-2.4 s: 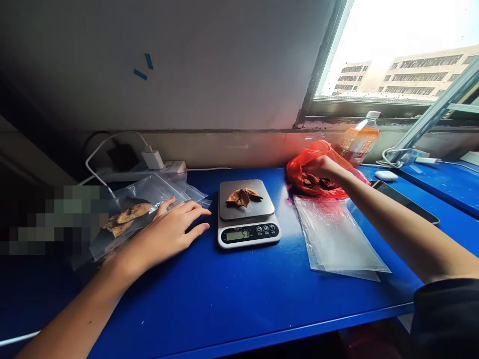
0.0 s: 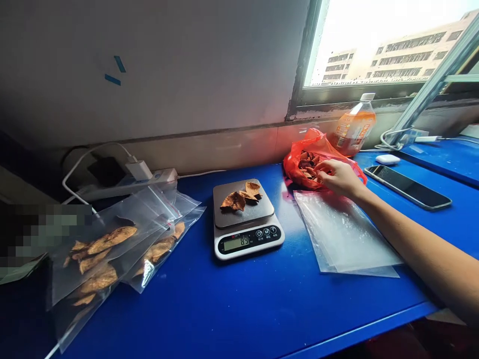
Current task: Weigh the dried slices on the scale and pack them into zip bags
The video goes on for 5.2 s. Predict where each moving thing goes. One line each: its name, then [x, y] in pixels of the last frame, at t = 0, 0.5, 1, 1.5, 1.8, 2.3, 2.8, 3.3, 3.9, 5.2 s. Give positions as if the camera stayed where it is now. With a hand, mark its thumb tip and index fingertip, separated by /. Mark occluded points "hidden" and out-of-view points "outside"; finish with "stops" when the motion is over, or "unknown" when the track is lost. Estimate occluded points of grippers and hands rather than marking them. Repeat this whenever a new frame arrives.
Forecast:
small tan dried slice: hidden hidden hidden [273, 195] [254, 210] [255, 205] stops
clear zip bag: [344, 231] [344, 231] [344, 231] [344, 231] [344, 231] [344, 231] [344, 231] [340, 251] [200, 273] [180, 259]

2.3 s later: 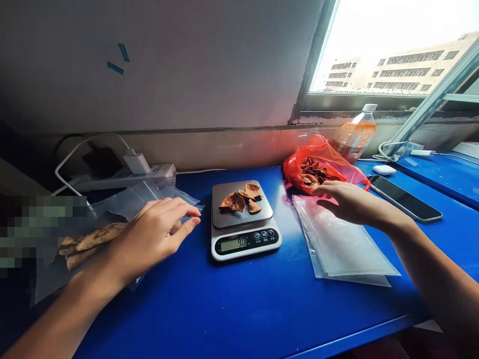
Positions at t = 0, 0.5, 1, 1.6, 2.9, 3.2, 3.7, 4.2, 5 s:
large brown dried slice: [232, 202] [232, 202] [232, 202] [232, 202] [232, 202] [232, 202] [232, 202] [232, 208] [187, 235]
clear zip bag: [341, 240] [341, 240] [337, 260] [201, 277] [179, 260] [186, 251] [213, 282] [187, 252] [179, 251]
left hand: [200, 220]/[198, 221] [202, 222]/[202, 222] [207, 227]/[209, 227] [137, 215]/[136, 235] [224, 268]/[187, 304] [219, 266]/[201, 297] [228, 306]/[247, 238] [218, 271]/[207, 200] [222, 257]/[199, 194]
right hand: [315, 198]/[310, 201] [311, 203]/[309, 208] [310, 199]/[300, 199] [260, 216]/[257, 192] [237, 268]/[224, 282] [227, 264]/[212, 239] [217, 289]/[223, 236] [240, 199]/[234, 190] [249, 200]/[240, 177]

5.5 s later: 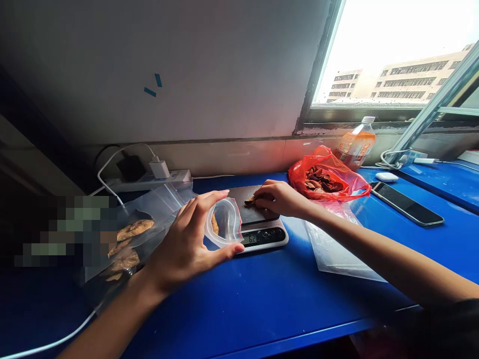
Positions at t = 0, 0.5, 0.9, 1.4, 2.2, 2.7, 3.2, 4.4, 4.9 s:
large brown dried slice: [214, 223] [210, 222] hidden hidden [226, 263] [233, 286] [232, 294] hidden hidden
narrow dark dried slice: [250, 202] [249, 188] hidden hidden hidden hidden hidden hidden hidden
rounded tan dried slice: [261, 200] [260, 185] [209, 212] [203, 212] [239, 240] [243, 253] [245, 256] [156, 215] hidden
small tan dried slice: [267, 211] hidden hidden hidden hidden hidden [256, 291] hidden hidden
clear zip bag: [216, 229] [213, 228] [204, 232] [200, 229] [230, 233] [232, 252] [229, 268] [147, 206] [147, 206]
left hand: [240, 242]/[227, 194] [237, 241]/[221, 190] [236, 235]/[208, 181] [229, 227]/[197, 182] [202, 195]/[197, 194] [213, 204]/[208, 209] [212, 208]/[214, 210] unknown
right hand: [257, 201]/[253, 199] [254, 193]/[251, 190] [207, 207]/[207, 206] [222, 234]/[216, 234] [255, 184]/[254, 188] [237, 203]/[238, 189] [223, 208]/[223, 212] [324, 172]/[321, 173] unknown

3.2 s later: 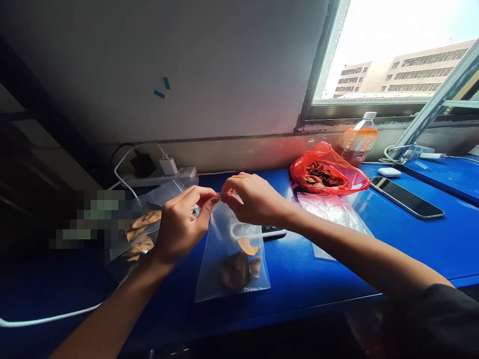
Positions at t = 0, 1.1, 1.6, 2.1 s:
rounded tan dried slice: [248, 246] [168, 208] stops
clear zip bag: [232, 251] [162, 197] stops
right hand: [226, 199]/[226, 203] [325, 167]/[322, 168] unknown

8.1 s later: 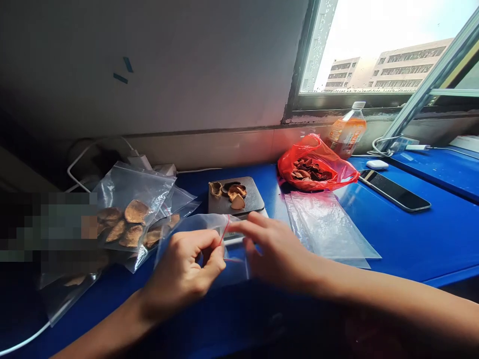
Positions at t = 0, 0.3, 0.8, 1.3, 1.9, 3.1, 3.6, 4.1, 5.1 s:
clear zip bag: [204, 247] [222, 255] [199, 240] [180, 231] [186, 232] [190, 228] [176, 221] [178, 224] [220, 258]
bunch of curled dried slices: [230, 193] [230, 193] [226, 196] [233, 196] [236, 194] [238, 193] [204, 202] [189, 208] [227, 275]
left hand: [222, 247]/[212, 273] [236, 284]/[236, 240] [209, 256]/[199, 200] [197, 252]/[170, 188] [201, 251]/[186, 195] [206, 247]/[188, 194] [202, 227]/[177, 155] unknown
right hand: [245, 245]/[228, 235] [230, 292]/[224, 228] [217, 182]/[224, 183] [225, 184]/[226, 185] [234, 192]/[227, 179] [239, 193]/[231, 194] [210, 204]/[180, 202] [220, 196]/[220, 191] [229, 196]/[215, 178]

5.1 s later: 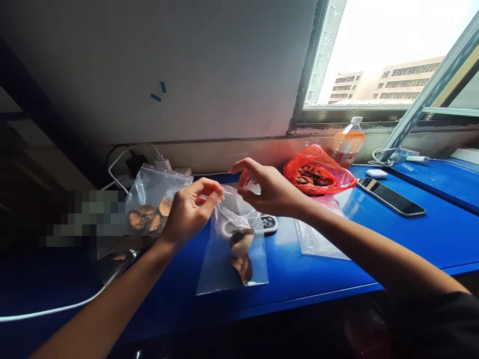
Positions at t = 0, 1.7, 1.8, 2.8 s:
clear zip bag: [234, 244] [159, 213] stops
bunch of curled dried slices: [241, 254] [166, 210] stops
left hand: [224, 191]/[222, 193] [155, 160]/[138, 144] [164, 164]/[147, 143] [224, 207]/[219, 187]
right hand: [244, 192]/[234, 177] [327, 169]/[327, 162] [326, 172]/[323, 165] [319, 167]/[317, 169]

